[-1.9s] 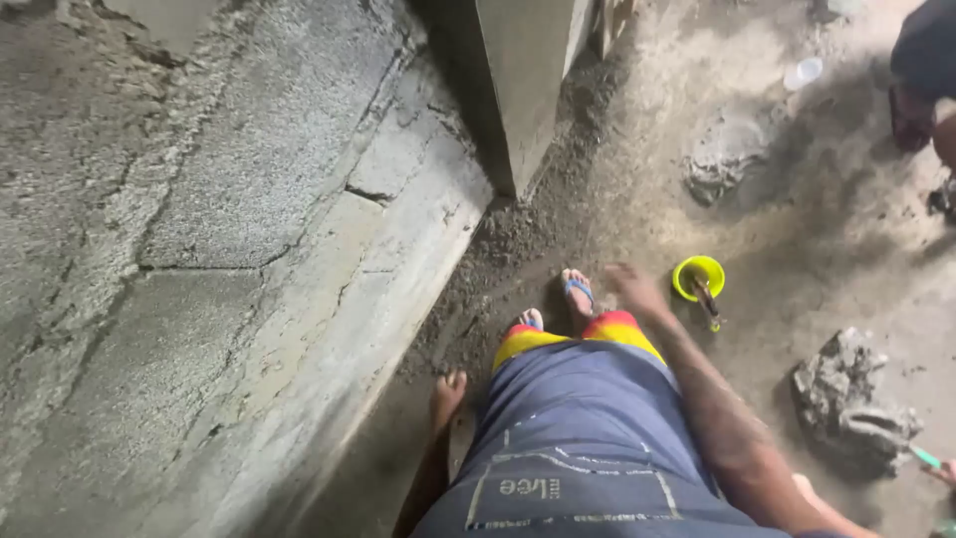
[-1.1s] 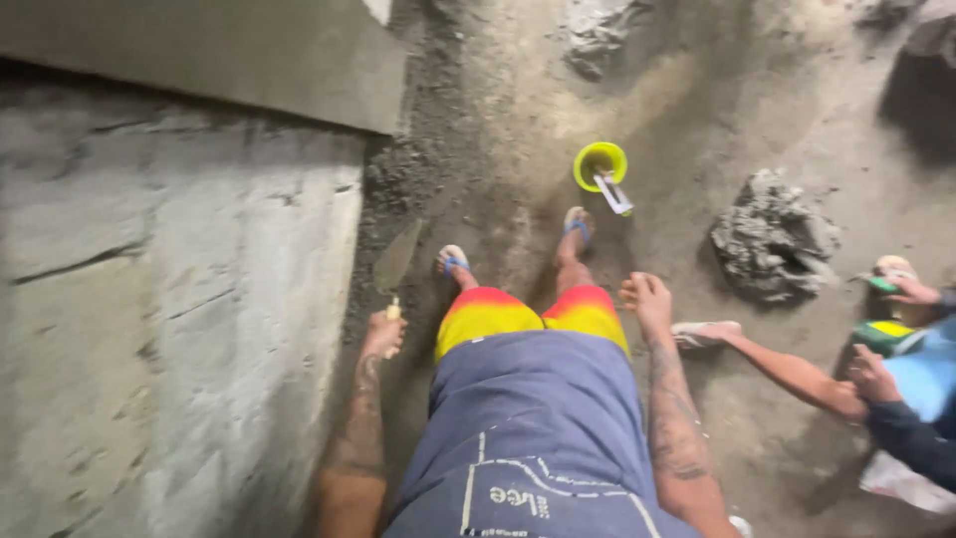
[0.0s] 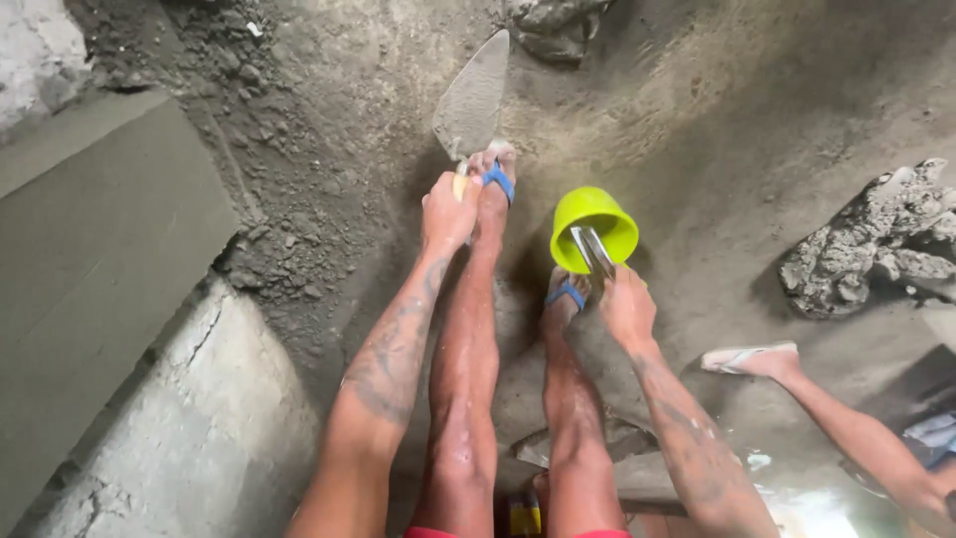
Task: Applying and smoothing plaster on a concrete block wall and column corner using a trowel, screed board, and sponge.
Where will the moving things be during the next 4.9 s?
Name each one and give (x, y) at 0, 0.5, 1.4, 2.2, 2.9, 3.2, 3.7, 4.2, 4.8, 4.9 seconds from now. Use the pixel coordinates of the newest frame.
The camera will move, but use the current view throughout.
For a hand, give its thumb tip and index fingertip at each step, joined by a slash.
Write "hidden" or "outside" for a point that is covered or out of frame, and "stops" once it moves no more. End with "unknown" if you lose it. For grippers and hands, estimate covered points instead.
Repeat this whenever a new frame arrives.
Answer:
pointed trowel with wooden handle: (471, 111) (487, 108) (489, 227) outside outside outside outside outside outside outside
long rectangular steel float: (593, 254) (659, 254) (621, 57) (360, 280) outside outside outside outside outside outside
left hand: (478, 180)/(465, 186) (483, 168)/(472, 182) (466, 351)/(462, 357) outside outside outside outside outside outside outside
right hand: (610, 283)/(617, 275) (692, 240)/(664, 233) (631, 93)/(590, 85) outside outside outside outside outside outside outside

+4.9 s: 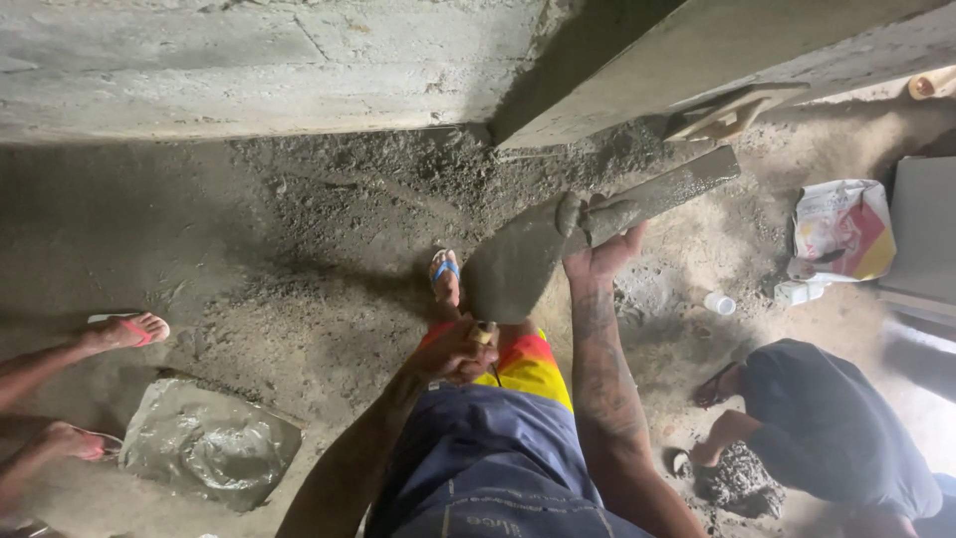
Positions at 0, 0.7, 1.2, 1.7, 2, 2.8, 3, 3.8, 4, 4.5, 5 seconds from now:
pointed trowel with wooden handle: (512, 269) (509, 126) (536, 117) (556, 111) (517, 130) (518, 129) (529, 131) (545, 237) (531, 268) (562, 245) (556, 77)
long rectangular steel float: (642, 202) (727, 255) (723, 260) (730, 268) (730, 271) (721, 265) (722, 267) (716, 218) (703, 205) (645, 186) (694, 215)
left hand: (497, 355)/(488, 354) (504, 189)/(494, 198) (516, 176)/(508, 185) (528, 177)/(523, 166) (498, 187)/(493, 177) (496, 190)/(489, 182) (500, 189)/(493, 181) (509, 304)/(483, 303) (496, 351)/(480, 348) (528, 346)/(516, 344) (526, 205)/(514, 208)
right hand: (633, 213)/(609, 188) (737, 255)/(717, 258) (732, 260)/(715, 261) (739, 265)/(723, 267) (739, 270)/(722, 269) (726, 264)/(711, 265) (731, 265)/(716, 267) (724, 230)/(700, 223) (689, 224)/(664, 191) (646, 190)/(649, 195) (699, 213)/(700, 218)

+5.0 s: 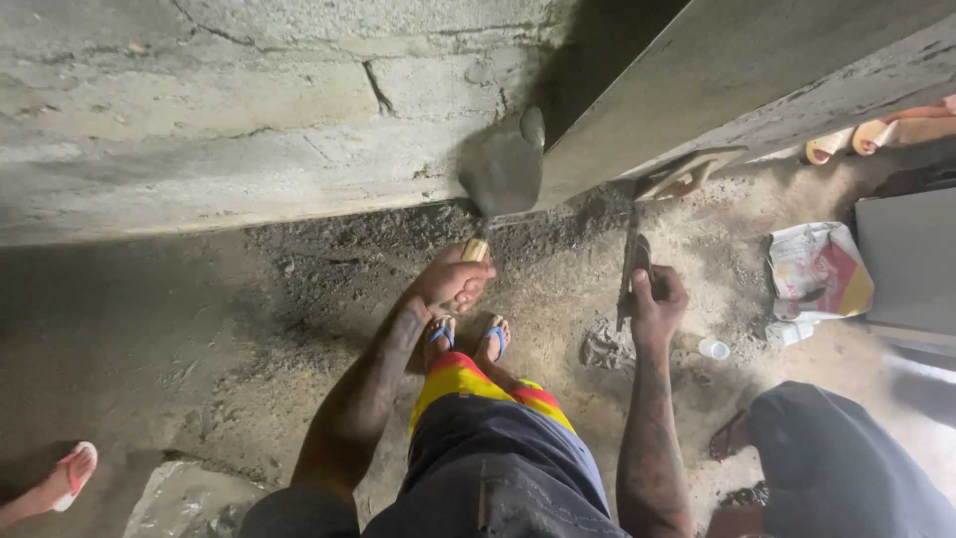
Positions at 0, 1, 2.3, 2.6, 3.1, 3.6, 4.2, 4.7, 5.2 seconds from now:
pointed trowel with wooden handle: (502, 173) (583, 124) (519, 153) (519, 167) (505, 173) (530, 171) (555, 165) (528, 176) (538, 169)
long rectangular steel float: (632, 269) (645, 275) (666, 305) (677, 314) (678, 324) (681, 329) (681, 315) (693, 332) (683, 323)
left hand: (489, 271)/(479, 274) (539, 204)/(526, 223) (476, 263)/(480, 257) (481, 262)/(481, 258) (474, 269)/(476, 263) (498, 263)/(487, 241) (526, 273)/(509, 249) (497, 263)/(494, 251) (495, 270)/(499, 258)
right hand: (635, 267)/(638, 272) (657, 273)/(648, 281) (685, 308)/(675, 319) (696, 318)/(683, 332) (695, 330)/(684, 343) (699, 337)/(691, 348) (700, 319)/(686, 333) (709, 336)/(697, 350) (705, 327)/(688, 340)

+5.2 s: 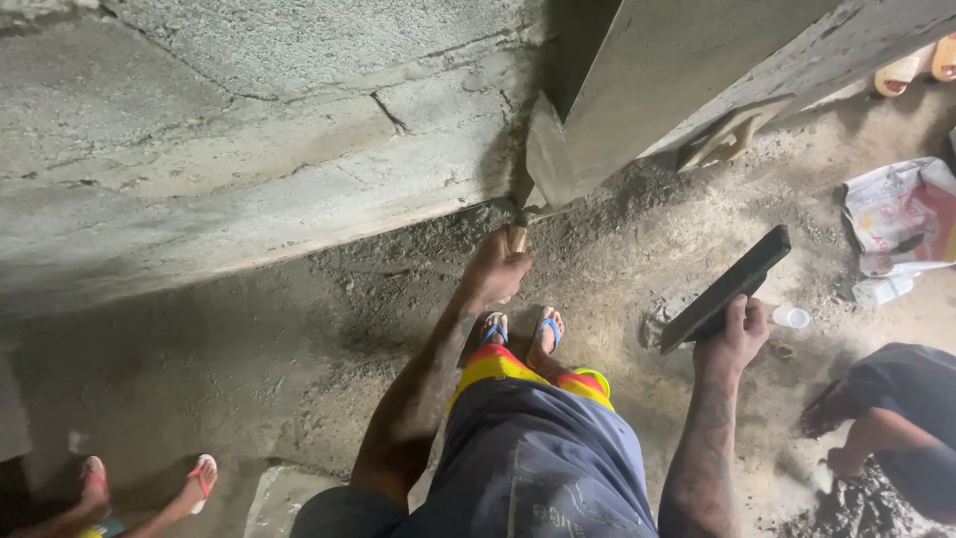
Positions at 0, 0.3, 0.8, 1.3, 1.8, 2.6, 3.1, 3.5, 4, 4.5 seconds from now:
pointed trowel with wooden handle: (547, 158) (529, 151) (540, 140) (561, 116) (554, 145) (555, 113) (555, 120) (543, 171) (568, 150) (555, 144)
long rectangular steel float: (726, 290) (721, 282) (730, 296) (735, 327) (736, 330) (720, 333) (699, 325) (725, 341) (712, 332) (710, 349)
left hand: (519, 261)/(522, 249) (514, 268)/(512, 261) (504, 213)/(507, 205) (528, 178)/(521, 152) (522, 202)/(517, 175) (515, 164)/(514, 123) (519, 167)/(514, 131) (513, 211)/(511, 201) (539, 220)/(532, 207) (532, 225)/(531, 209)
right hand: (749, 291)/(734, 307) (741, 285)/(728, 301) (743, 301)/(735, 316) (748, 333)/(740, 346) (749, 335)/(742, 346) (734, 337)/(728, 350) (714, 331)/(710, 354) (738, 346)/(733, 357) (723, 337)/(715, 342) (726, 352)/(716, 361)

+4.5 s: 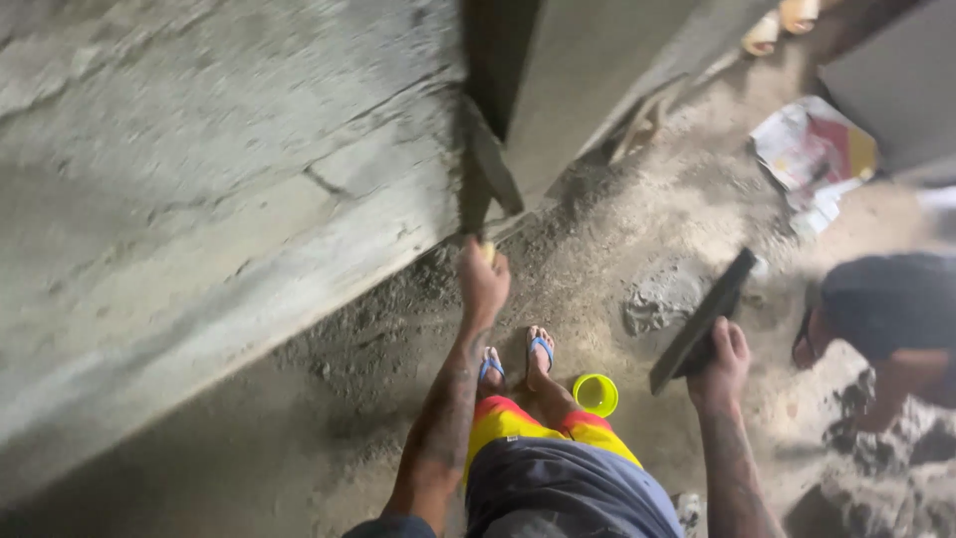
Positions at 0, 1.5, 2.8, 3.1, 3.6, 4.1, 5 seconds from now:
pointed trowel with wooden handle: (494, 170) (570, 320) (653, 270) (665, 268) (647, 264) (654, 265) (667, 289)
long rectangular steel float: (704, 321) outside (661, 380) (671, 373) (669, 369) (667, 371) (665, 339)
left hand: (497, 253)/(491, 239) (544, 385)/(532, 372) (634, 274)/(633, 274) (638, 264)/(640, 272) (630, 264)/(625, 258) (643, 259)/(629, 252) (643, 295)/(631, 295)
right hand: (719, 320)/(713, 332) outside (663, 387)/(657, 375) (674, 379)/(666, 370) (672, 377)/(669, 364) (668, 379)/(666, 364) (668, 343)/(660, 332)

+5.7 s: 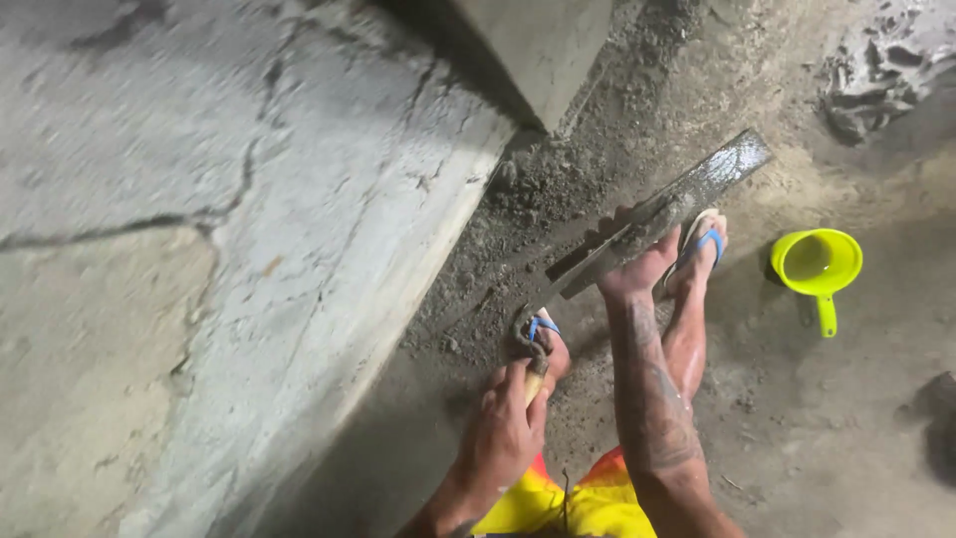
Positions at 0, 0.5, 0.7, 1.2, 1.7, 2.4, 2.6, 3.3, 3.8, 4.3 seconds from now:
pointed trowel with wooden handle: (575, 278) (449, 317) (500, 319) (600, 277) (539, 205) (524, 122) (526, 127) (528, 122) (522, 129) (519, 139)
long rectangular steel float: (660, 212) (634, 213) (622, 180) (649, 150) (673, 133) (738, 125) (752, 120) (763, 111) (804, 98) (762, 117)
left hand: (543, 391)/(535, 368) (444, 409)/(453, 414) (503, 391)/(506, 395) (630, 352)/(626, 347) (588, 282)/(587, 286) (572, 213)/(559, 200) (571, 228)/(561, 217) (571, 221)/(564, 203) (559, 205)/(548, 190) (564, 213)/(549, 206)
right hand: (676, 221)/(640, 211) (655, 225)/(610, 214) (642, 195)/(594, 183) (674, 166)/(631, 159) (691, 127)/(651, 140) (734, 119)/(713, 131) (746, 109)/(724, 119) (765, 105)/(732, 110) (804, 100)/(744, 91) (763, 112)/(724, 121)

